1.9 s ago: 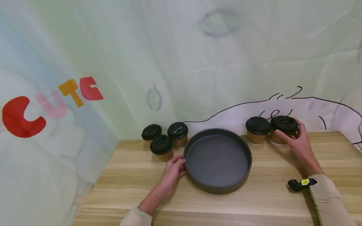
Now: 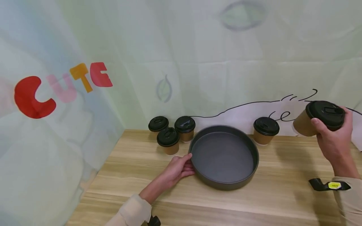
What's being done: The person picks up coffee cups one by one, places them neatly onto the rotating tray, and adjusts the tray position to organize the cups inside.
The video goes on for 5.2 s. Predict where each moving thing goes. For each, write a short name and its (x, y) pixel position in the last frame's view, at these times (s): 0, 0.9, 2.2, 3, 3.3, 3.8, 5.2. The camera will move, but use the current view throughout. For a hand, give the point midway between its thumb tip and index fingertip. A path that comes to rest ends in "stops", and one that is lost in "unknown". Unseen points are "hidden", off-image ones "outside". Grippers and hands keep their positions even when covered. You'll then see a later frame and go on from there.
brown coffee cup with black lid: (318, 119) (209, 147) (204, 156) (203, 155) (201, 151) (200, 149) (202, 139)
right hand: (310, 113) (200, 140) (229, 137) (243, 148) (244, 150) (244, 151) (246, 153)

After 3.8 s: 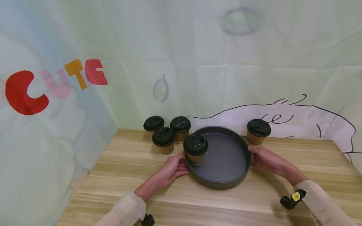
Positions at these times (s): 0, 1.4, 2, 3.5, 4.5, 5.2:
brown coffee cup with black lid: (195, 149) (198, 139) (199, 137) stops
brown coffee cup with black lid: (258, 132) (258, 132) (258, 132) (256, 133) (245, 128) (210, 157)
right hand: (237, 151) (239, 153) (241, 149) (247, 128) (235, 121) (199, 151)

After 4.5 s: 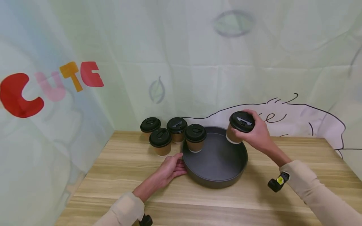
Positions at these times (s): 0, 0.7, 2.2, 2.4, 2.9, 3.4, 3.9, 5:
brown coffee cup with black lid: (195, 138) (195, 138) (195, 138) (195, 138) (195, 138) (195, 138) (196, 134) (208, 131)
brown coffee cup with black lid: (240, 127) (206, 156) (195, 157) (195, 158) (197, 159) (197, 159) (196, 157) (192, 144)
right hand: (230, 121) (195, 151) (185, 152) (184, 152) (212, 140) (235, 139) (232, 146) (235, 153)

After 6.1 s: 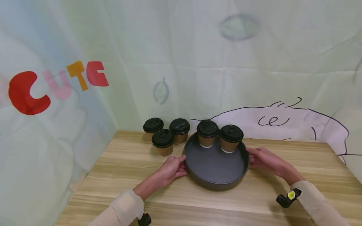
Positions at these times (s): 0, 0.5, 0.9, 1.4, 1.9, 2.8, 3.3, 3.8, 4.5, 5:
brown coffee cup with black lid: (231, 138) (235, 142) stops
brown coffee cup with black lid: (163, 142) (163, 142) (163, 142) (163, 142) (163, 142) (167, 144) (167, 144) (182, 136) (198, 140) (197, 141)
left hand: (181, 159) (181, 160) (181, 159) (177, 161) (153, 143) (163, 138) (164, 137) (179, 130) (194, 133) (193, 134)

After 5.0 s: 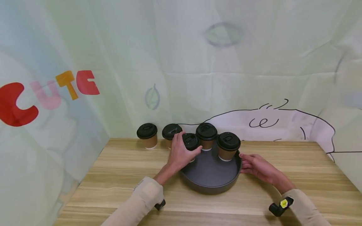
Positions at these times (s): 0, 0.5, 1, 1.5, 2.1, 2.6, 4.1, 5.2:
brown coffee cup with black lid: (228, 146) (228, 146) (228, 146) (228, 146) (231, 153) (231, 154) (230, 160) (230, 160)
brown coffee cup with black lid: (206, 136) (206, 136) (206, 136) (206, 136) (214, 137) (215, 137) (222, 139) (222, 139)
brown coffee cup with black lid: (190, 145) (191, 145) (189, 147) (189, 147) (193, 142) (194, 142) (199, 138) (199, 138)
left hand: (186, 138) (187, 138) (175, 142) (170, 157) (173, 160) (173, 160) (152, 148) (144, 131)
right hand: (230, 157) (230, 158) (229, 158) (230, 159) (232, 169) (231, 159) (232, 163) (232, 163)

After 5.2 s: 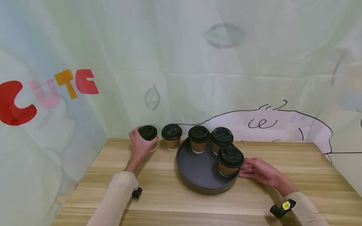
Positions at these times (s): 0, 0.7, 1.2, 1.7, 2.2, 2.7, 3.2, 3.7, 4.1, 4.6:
brown coffee cup with black lid: (230, 161) (230, 161) (230, 161) (230, 161) (230, 161) (230, 161) (229, 162) (228, 166) (225, 168) (223, 169)
brown coffee cup with black lid: (221, 139) (221, 139) (221, 139) (221, 139) (221, 139) (221, 139) (223, 140) (225, 142) (228, 145) (229, 147)
brown coffee cup with black lid: (199, 139) (199, 139) (199, 139) (199, 139) (199, 139) (199, 139) (200, 138) (203, 138) (207, 138) (209, 138)
brown coffee cup with black lid: (148, 136) (150, 139) (178, 143) (186, 152) (188, 152) (187, 154) (186, 153) (187, 150) (189, 147) (190, 144)
left hand: (143, 131) (147, 132) (173, 137) (182, 145) (184, 146) (170, 153) (172, 159) stops

